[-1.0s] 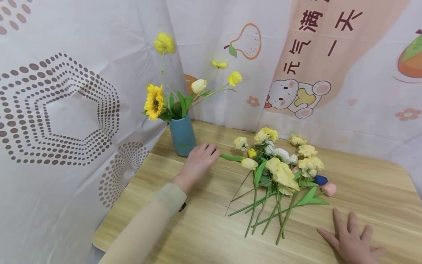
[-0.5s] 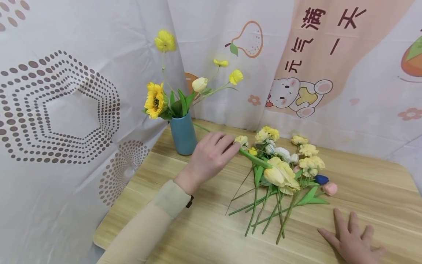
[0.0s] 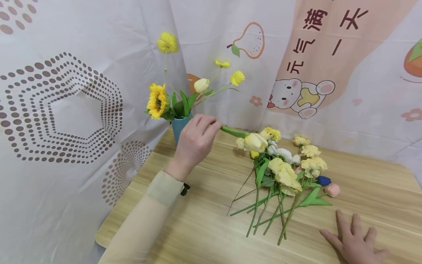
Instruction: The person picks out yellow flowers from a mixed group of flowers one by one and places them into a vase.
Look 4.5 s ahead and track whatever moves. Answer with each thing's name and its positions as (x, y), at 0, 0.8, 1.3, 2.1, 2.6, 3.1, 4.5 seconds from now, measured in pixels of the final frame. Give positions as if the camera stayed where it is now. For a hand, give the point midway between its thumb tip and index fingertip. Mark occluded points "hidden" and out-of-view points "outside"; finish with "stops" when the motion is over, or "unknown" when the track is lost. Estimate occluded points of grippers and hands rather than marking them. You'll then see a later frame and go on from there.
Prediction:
pale yellow tulip: (244, 137) (194, 87) (177, 74) (170, 91) (162, 90) (163, 97) (165, 96)
left hand: (222, 124) (189, 100) (180, 95) (180, 107) (178, 108) (178, 111) (247, 165)

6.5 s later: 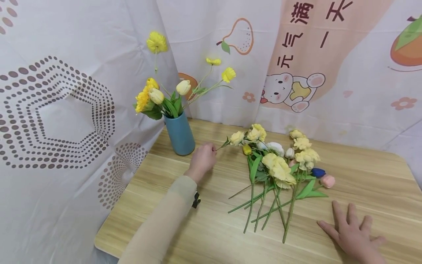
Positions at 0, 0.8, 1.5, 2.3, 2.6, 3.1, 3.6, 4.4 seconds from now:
yellow carnation: (255, 134) (254, 133) (274, 135) (231, 76) (192, 51) (182, 58) (180, 62) (181, 76)
left hand: (218, 153) (209, 137) (220, 124) (197, 103) (180, 98) (177, 104) (175, 108) (175, 110)

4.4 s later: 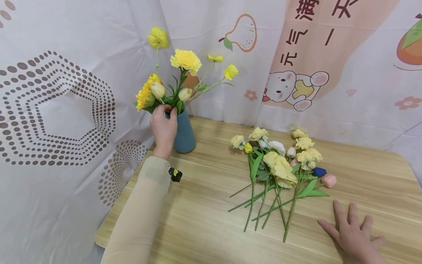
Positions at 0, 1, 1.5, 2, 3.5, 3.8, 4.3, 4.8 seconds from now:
bright yellow tulip: (254, 171) (254, 171) (250, 169) (236, 162) (237, 162) (236, 146) (216, 116) (181, 74)
left hand: (176, 108) (243, 162) (257, 185) (231, 174) (216, 151) (213, 136) (199, 116) (178, 99)

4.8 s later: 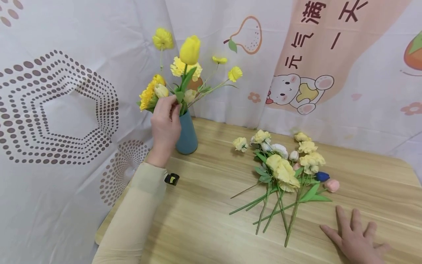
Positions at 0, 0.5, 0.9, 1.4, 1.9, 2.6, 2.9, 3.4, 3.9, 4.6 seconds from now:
bright yellow tulip: (186, 75) (166, 74) (166, 89) (171, 92) (177, 92) stops
large pale yellow ruffled flower: (282, 172) (282, 172) (282, 172) (282, 172) (282, 172) (282, 172) (282, 172) (275, 169) (270, 170) (241, 148)
left hand: (182, 100) (176, 101) (177, 110) (179, 113) (223, 149) (274, 196) (265, 192) (259, 181) (249, 170) (217, 136)

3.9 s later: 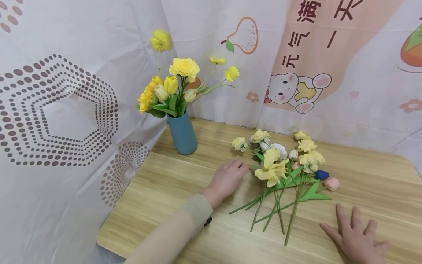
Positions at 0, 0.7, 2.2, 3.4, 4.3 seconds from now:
large pale yellow ruffled flower: (269, 169) (239, 148) (171, 97) (177, 113) (177, 112)
left hand: (248, 170) (215, 136) (179, 113) (176, 116) (244, 181)
right hand: (337, 215) (337, 214) (338, 215) (338, 214) (309, 213)

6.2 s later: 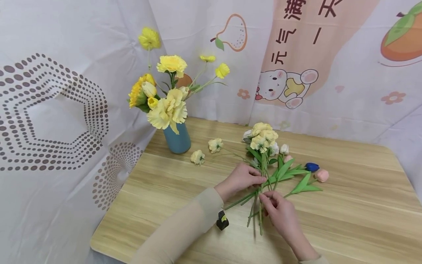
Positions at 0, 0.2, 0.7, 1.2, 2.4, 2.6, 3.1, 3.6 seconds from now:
pale yellow rose spray: (262, 150) (262, 150) (259, 147) (262, 134) (270, 118) (249, 89) (221, 71) (223, 83)
left hand: (270, 182) (266, 183) (254, 185) (234, 168) (205, 106) (197, 101) (182, 100) (189, 103)
right hand: (265, 198) (273, 200) (321, 203) (319, 207) stops

